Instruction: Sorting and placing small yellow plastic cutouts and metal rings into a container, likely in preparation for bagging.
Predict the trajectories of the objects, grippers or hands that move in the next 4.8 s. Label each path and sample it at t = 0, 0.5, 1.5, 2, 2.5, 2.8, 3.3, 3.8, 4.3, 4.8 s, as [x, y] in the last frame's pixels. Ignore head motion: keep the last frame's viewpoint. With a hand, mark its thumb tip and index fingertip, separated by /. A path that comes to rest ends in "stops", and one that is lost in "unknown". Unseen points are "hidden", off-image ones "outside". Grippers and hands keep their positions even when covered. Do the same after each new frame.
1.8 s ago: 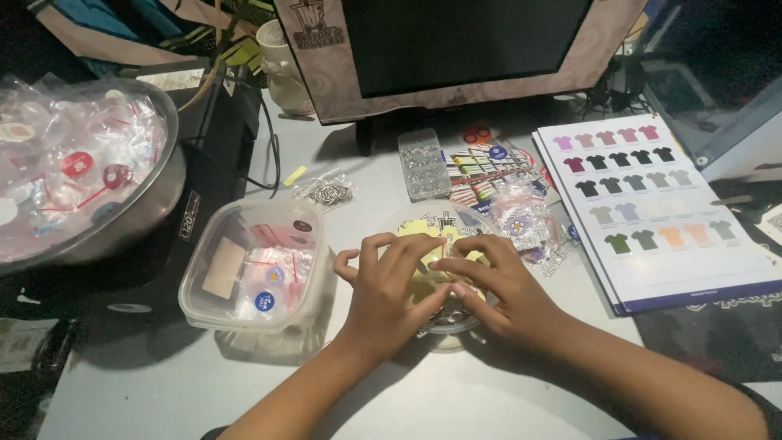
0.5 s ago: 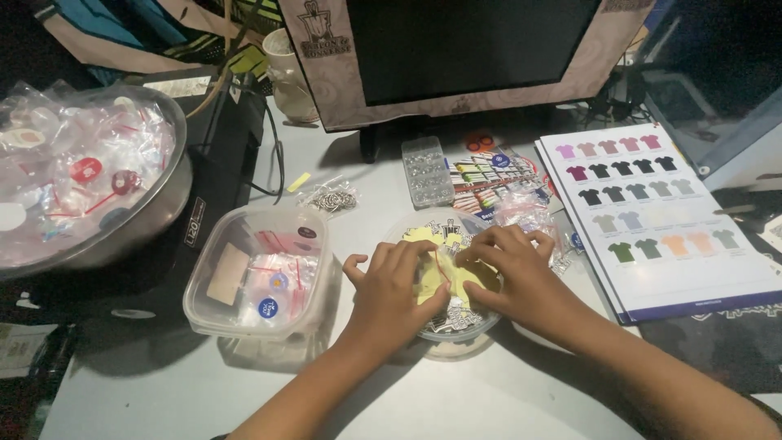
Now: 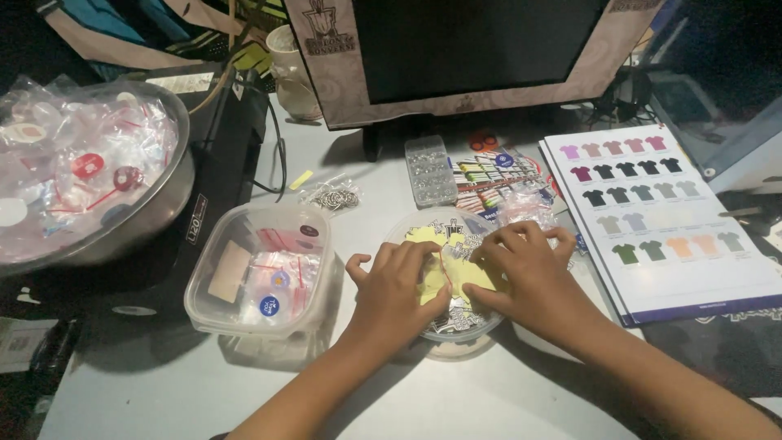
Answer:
small zip bag with purple flower label: [440, 274] [441, 275] [445, 276] [447, 268] [459, 283] [466, 287] [456, 295] stops
black-and-white cutout sticker with yellow backing: hidden [458, 250] [455, 255] [462, 258] [473, 265] [481, 273] [475, 286] [467, 278] [469, 284] [465, 288]
left hand: [447, 288]/[436, 251] [446, 288]/[437, 251] [454, 293]/[441, 256] [457, 288]/[445, 245] [477, 297]/[461, 251] [480, 295]/[473, 253] [461, 285]/[460, 285] [450, 276]/[451, 275] [455, 280]/[454, 278] [460, 285]/[457, 280]
right hand: [471, 288]/[479, 262] [476, 264]/[468, 257] [467, 278]/[459, 269] [471, 272]/[469, 244] [465, 280]/[481, 287] [466, 297]/[468, 286] [467, 287]/[473, 285] [472, 280]/[462, 287] [466, 285]/[456, 287] [466, 288]/[463, 292]

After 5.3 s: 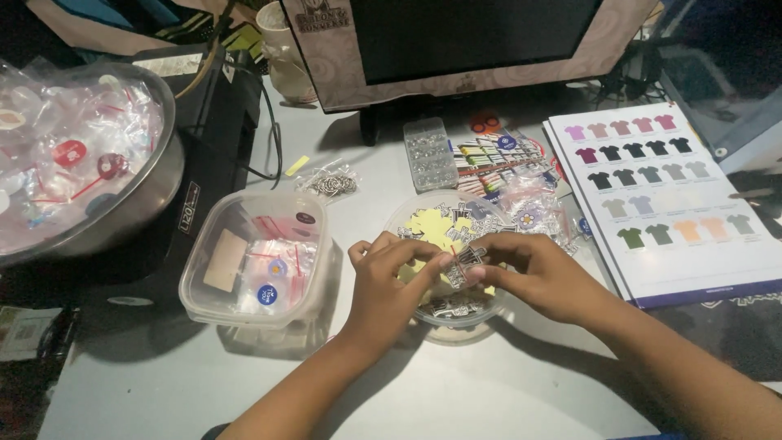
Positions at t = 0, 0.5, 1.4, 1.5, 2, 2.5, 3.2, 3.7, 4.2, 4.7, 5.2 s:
small zip bag with purple flower label: [458, 271] [458, 282] [456, 255] [456, 258] [453, 260] [454, 277] [434, 259] [435, 261] [443, 259] [444, 261] [459, 278]
black-and-white cutout sticker with yellow backing: [462, 270] [459, 284] [444, 252] [444, 255] [445, 260] hidden hidden hidden hidden hidden hidden
black-and-white cutout sticker with yellow backing: hidden hidden hidden hidden hidden hidden hidden hidden [473, 233] [466, 246] [478, 255]
left hand: [450, 262]/[442, 261] [462, 276]/[455, 270] [446, 260]/[434, 242] [450, 266]/[439, 245] [433, 250]/[434, 246] [474, 291]/[465, 245] [458, 272]/[439, 228] [460, 275]/[440, 231] [465, 278]/[443, 234] [464, 277]/[446, 232] [484, 290]/[460, 249]
right hand: [473, 272]/[459, 259] [468, 286]/[466, 274] [479, 259]/[470, 258] [476, 267]/[473, 263] [478, 259]/[469, 251] [464, 274]/[462, 251] [465, 277]/[472, 270] [469, 265]/[479, 265] [488, 244]/[486, 228] [480, 259]/[479, 242] [475, 265]/[480, 262]

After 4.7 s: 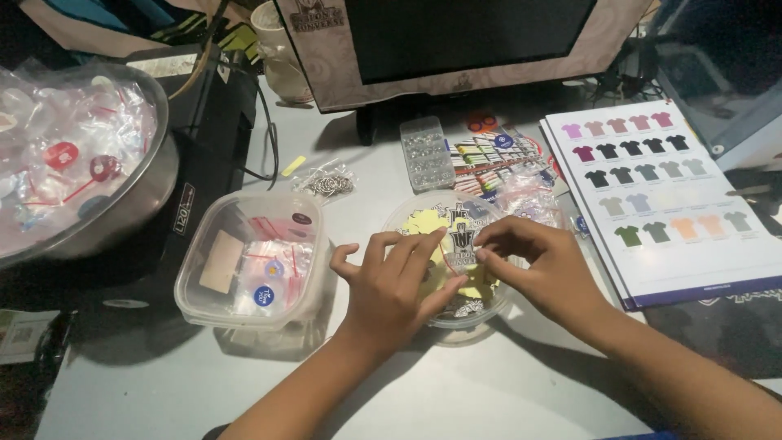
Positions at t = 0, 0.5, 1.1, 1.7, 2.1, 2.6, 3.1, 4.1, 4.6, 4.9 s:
small zip bag with purple flower label: [440, 262] [455, 278] [462, 285] [463, 282] [450, 265] [453, 266] [460, 271] [454, 264] [448, 263] [447, 266]
black-and-white cutout sticker with yellow backing: [462, 246] [475, 254] [477, 271] [475, 275] [455, 265] [453, 266] hidden hidden hidden hidden
left hand: [460, 277]/[442, 232] [480, 290]/[456, 249] [490, 297]/[469, 253] [480, 290]/[468, 255] [441, 262]/[427, 219] [442, 264]/[442, 257] [452, 273]/[446, 259] [442, 264]/[443, 237] [448, 273]/[439, 250] [449, 272]/[440, 256]
right hand: [476, 258]/[475, 242] [471, 264]/[477, 262] [464, 280]/[470, 279] [464, 283]/[471, 282] [474, 269]/[466, 257] [475, 268]/[469, 256] [471, 282]/[468, 268] [475, 269]/[475, 260] [472, 263]/[467, 258] [472, 266]/[463, 263]

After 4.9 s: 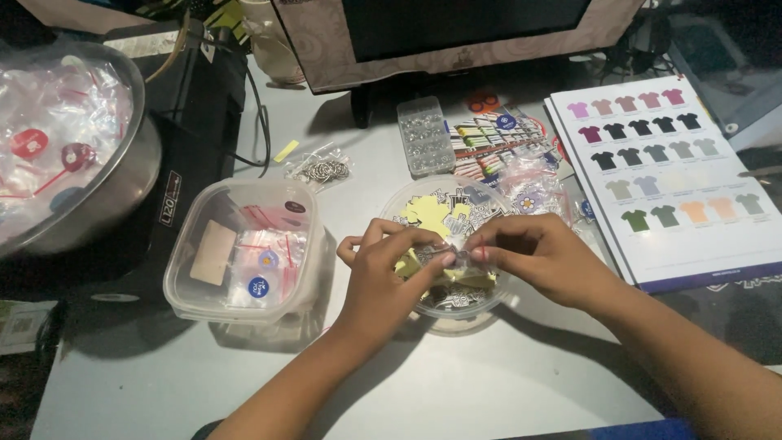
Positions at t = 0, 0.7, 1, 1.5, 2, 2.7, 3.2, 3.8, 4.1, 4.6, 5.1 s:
small zip bag with purple flower label: [447, 255] [452, 258] [433, 249] [440, 251] [448, 257] [462, 268] [471, 267] [454, 256] [455, 259] [460, 261] [466, 264]
black-and-white cutout sticker with yellow backing: hidden hidden hidden [496, 234] [475, 249] [479, 260] [484, 263] [473, 257] [472, 260] [475, 258] [475, 266]
left hand: [449, 262]/[440, 246] [475, 283]/[455, 237] [454, 263]/[435, 225] [460, 272]/[443, 231] [465, 277]/[453, 237] [467, 280]/[465, 247] [474, 288]/[473, 251] [471, 276]/[458, 231] [472, 277]/[460, 236] [475, 280]/[466, 239] [479, 280]/[469, 245]
right hand: [474, 256]/[464, 252] [475, 253]/[466, 233] [465, 297]/[472, 266] [507, 219]/[496, 220] [471, 266]/[474, 236] [475, 277]/[475, 210] [480, 283]/[478, 208] [474, 263]/[473, 238] [473, 254]/[467, 239] [473, 262]/[473, 249] [471, 260]/[469, 248]

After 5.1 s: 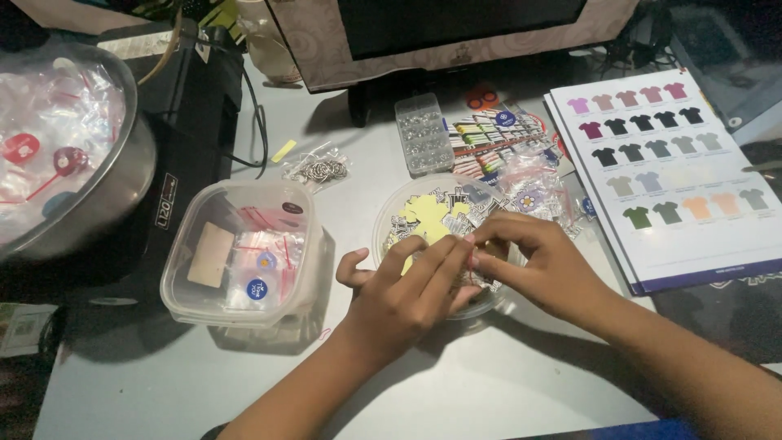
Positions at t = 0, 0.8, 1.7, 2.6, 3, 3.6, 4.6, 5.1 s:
small zip bag with purple flower label: [464, 265] [451, 263] [448, 262] [449, 260] [456, 248] [451, 251] [450, 252] [453, 246]
black-and-white cutout sticker with yellow backing: [473, 266] [439, 266] hidden hidden hidden hidden hidden hidden
left hand: [477, 282]/[466, 246] [464, 279]/[448, 243] [452, 270]/[442, 251] [456, 273]/[443, 252] [445, 258]/[444, 242] [438, 253]/[439, 239] [443, 254]/[447, 242] [443, 260]/[442, 242]
right hand: [469, 261]/[467, 248] [480, 257]/[477, 246] [473, 265]/[471, 260] [471, 265]/[471, 256] [479, 251]/[480, 249] [478, 243]/[467, 244] [474, 255]/[471, 251] [479, 240]/[474, 230]

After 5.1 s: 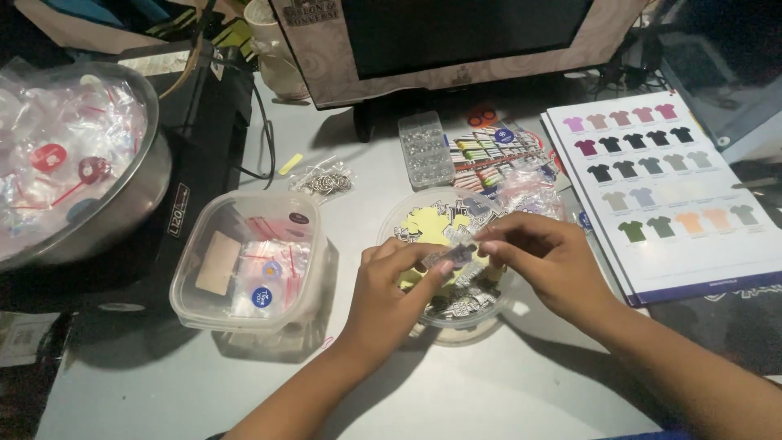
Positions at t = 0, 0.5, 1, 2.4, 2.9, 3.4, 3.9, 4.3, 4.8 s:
small zip bag with purple flower label: [456, 255] [574, 209] [539, 218] stops
small zip bag with purple flower label: [271, 270] [271, 270] [271, 270] [254, 264] [416, 253] [449, 267] [452, 280] [452, 286] [454, 293]
left hand: [446, 269]/[445, 252] [450, 272]/[453, 261] [447, 271]/[450, 265] [230, 246]/[246, 244] [391, 259]/[398, 245] [430, 262]/[436, 256] [459, 286]/[444, 288] [451, 284]/[445, 285] [456, 291]/[436, 302]
right hand: [481, 250]/[476, 240] [603, 160]/[585, 168] [577, 175]/[565, 127] [473, 348]/[504, 371] [482, 307]/[482, 271] [473, 269]/[470, 265] [459, 296]/[469, 291] [461, 289]/[466, 284] [463, 293]/[479, 305]

